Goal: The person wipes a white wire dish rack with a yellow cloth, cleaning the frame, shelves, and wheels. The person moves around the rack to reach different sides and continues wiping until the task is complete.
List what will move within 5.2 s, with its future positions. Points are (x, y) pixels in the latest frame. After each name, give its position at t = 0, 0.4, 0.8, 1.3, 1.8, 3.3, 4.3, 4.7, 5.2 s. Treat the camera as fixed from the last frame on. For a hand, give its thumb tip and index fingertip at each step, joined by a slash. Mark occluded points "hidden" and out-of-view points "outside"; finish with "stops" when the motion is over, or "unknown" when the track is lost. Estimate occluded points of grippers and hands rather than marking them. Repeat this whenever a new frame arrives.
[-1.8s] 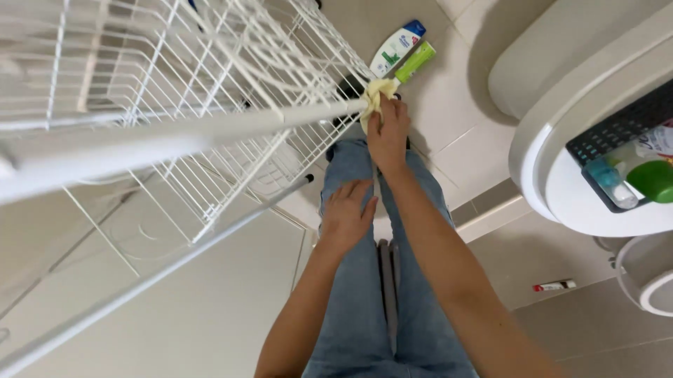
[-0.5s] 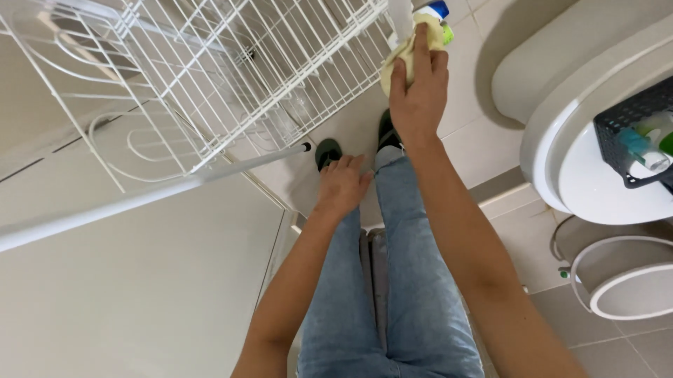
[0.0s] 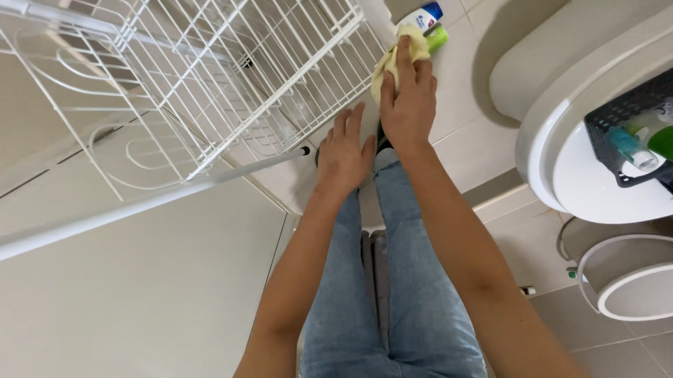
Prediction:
yellow cloth: (397, 58) (392, 61) (391, 66) (390, 62) (340, 132) (216, 130) (226, 131) (277, 129) (220, 124)
left hand: (371, 141)/(359, 105) (380, 131)/(362, 89) (380, 136)/(369, 105) (374, 143)/(367, 116) (341, 153)/(324, 145) (241, 135)/(198, 133) (243, 135)/(216, 126) (299, 139)/(274, 126) (238, 130)/(204, 119)
right hand: (390, 77)/(404, 40) (378, 82)/(394, 48) (388, 69)/(402, 40) (386, 68)/(401, 32) (348, 130)/(353, 121) (257, 139)/(234, 120) (279, 123)/(265, 103) (276, 125)/(264, 100) (273, 130)/(252, 113)

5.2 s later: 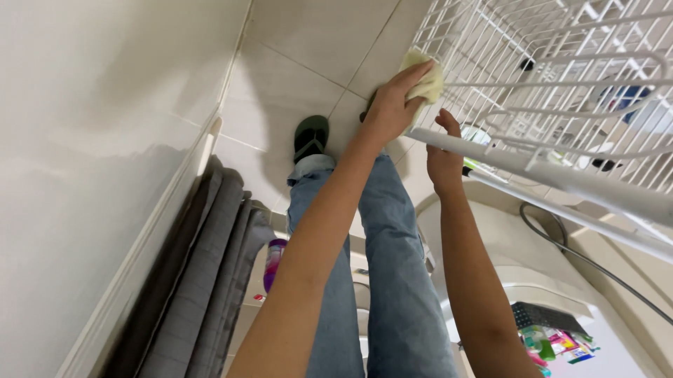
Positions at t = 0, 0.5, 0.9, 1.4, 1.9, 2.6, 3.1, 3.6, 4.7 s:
yellow cloth: (424, 80) (399, 100) (392, 94) (423, 69) (386, 123) (417, 124) (396, 117) (451, 105) (482, 131)
left hand: (420, 102)/(430, 62) (395, 110)/(392, 91) (384, 96)/(379, 80) (416, 100)/(419, 81) (390, 149)/(380, 121) (425, 157)/(411, 141) (413, 142)/(395, 135) (460, 144)/(436, 130) (504, 174)/(500, 143)
right hand: (433, 141)/(443, 112) (429, 128)/(430, 109) (428, 128)/(428, 111) (432, 123)/(430, 109) (418, 145)/(415, 125) (421, 148)/(421, 133) (414, 170)/(419, 135) (442, 162)/(458, 154) (523, 199)/(531, 196)

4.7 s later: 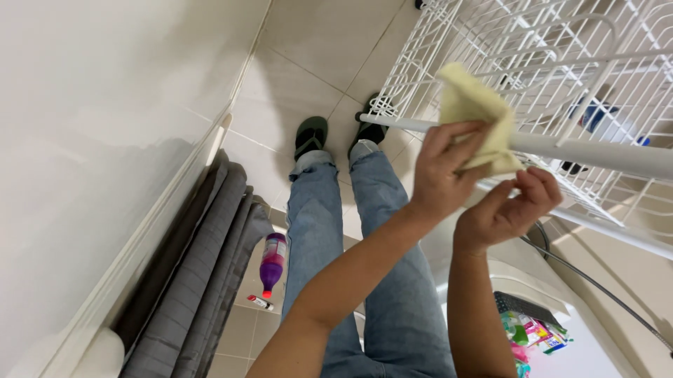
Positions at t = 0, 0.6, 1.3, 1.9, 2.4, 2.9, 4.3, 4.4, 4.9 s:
yellow cloth: (478, 119) (394, 112) (364, 103) (388, 66) (383, 68) (363, 100) (391, 49) (373, 70) (395, 46)
left hand: (495, 161)/(493, 129) (403, 130)/(396, 117) (362, 114)/(356, 106) (400, 92)/(401, 75) (395, 82)/(396, 73) (369, 105)/(369, 97) (393, 80)/(397, 59) (376, 90)/(378, 74) (408, 65)/(410, 52)
right hand: (512, 180)/(519, 175) (428, 171)/(467, 151) (400, 167)/(405, 139) (396, 136)/(404, 111) (393, 103)/(406, 77) (399, 96)/(419, 67) (402, 90)/(420, 62) (402, 88)/(420, 62) (417, 91)/(413, 77)

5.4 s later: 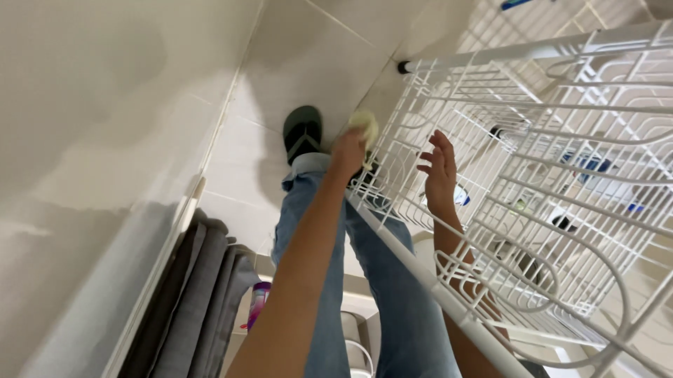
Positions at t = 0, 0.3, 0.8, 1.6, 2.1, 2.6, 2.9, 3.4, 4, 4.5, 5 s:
yellow cloth: (364, 128) (416, 66) (408, 85) (390, 99) (387, 134) (349, 153) (350, 160) (381, 171) (548, 244) (509, 231) (618, 255)
left hand: (363, 140)/(363, 127) (412, 102)/(428, 90) (415, 104)/(419, 95) (393, 133)/(404, 110) (398, 164)/(405, 145) (351, 185)/(358, 167) (355, 189)/(357, 171) (395, 201)/(387, 180) (546, 263)/(539, 225) (503, 243)/(488, 219) (587, 270)/(620, 255)
right hand: (438, 152)/(435, 133) (435, 149)/(434, 134) (426, 145)/(425, 134) (426, 146)/(422, 133) (419, 155)/(412, 144) (418, 160)/(413, 147) (411, 166)/(406, 154) (425, 190)/(414, 179) (541, 265)/(589, 280) (519, 253)/(546, 252) (604, 272)/(669, 275)

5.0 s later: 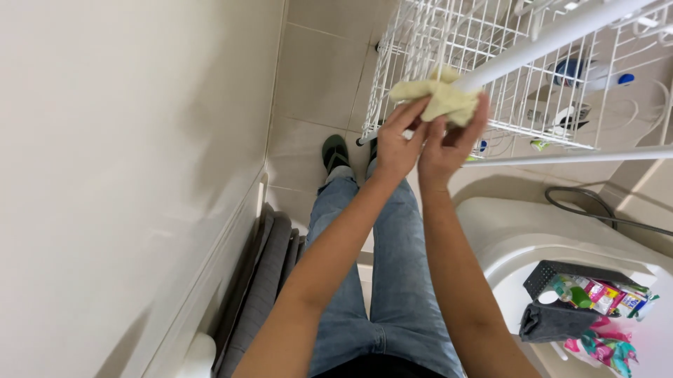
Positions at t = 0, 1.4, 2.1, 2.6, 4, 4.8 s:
yellow cloth: (440, 98) (509, 151) (495, 178) (546, 204) (480, 180) (482, 195)
left hand: (432, 118)/(431, 95) (416, 147)/(429, 133) (429, 164)/(442, 149) (458, 190)/(472, 170) (403, 184)/(419, 157) (405, 180)/(419, 152)
right hand: (439, 113)/(485, 99) (497, 160)/(510, 140) (487, 200)/(492, 185) (545, 202)/(585, 199) (444, 149)/(451, 134) (479, 208)/(499, 204)

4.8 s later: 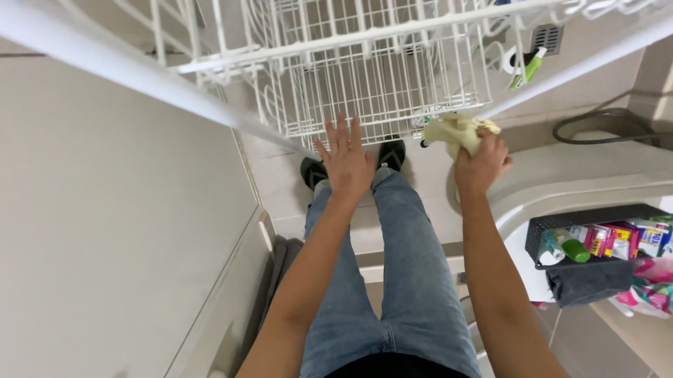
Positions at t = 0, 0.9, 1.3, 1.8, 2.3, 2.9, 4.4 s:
yellow cloth: (456, 132) (442, 117) (444, 117) (429, 144) (409, 154) (418, 154) (406, 148)
left hand: (365, 149)/(358, 116) (408, 150)/(413, 119) (412, 145)/(419, 114) (415, 159)/(431, 128) (413, 160)/(432, 132) (412, 160)/(433, 135) (396, 176)/(405, 159)
right hand: (460, 147)/(477, 134) (441, 124)/(471, 116) (445, 135)/(469, 119) (425, 145)/(445, 135) (409, 160)/(433, 150) (415, 162)/(440, 146) (408, 164)/(420, 148)

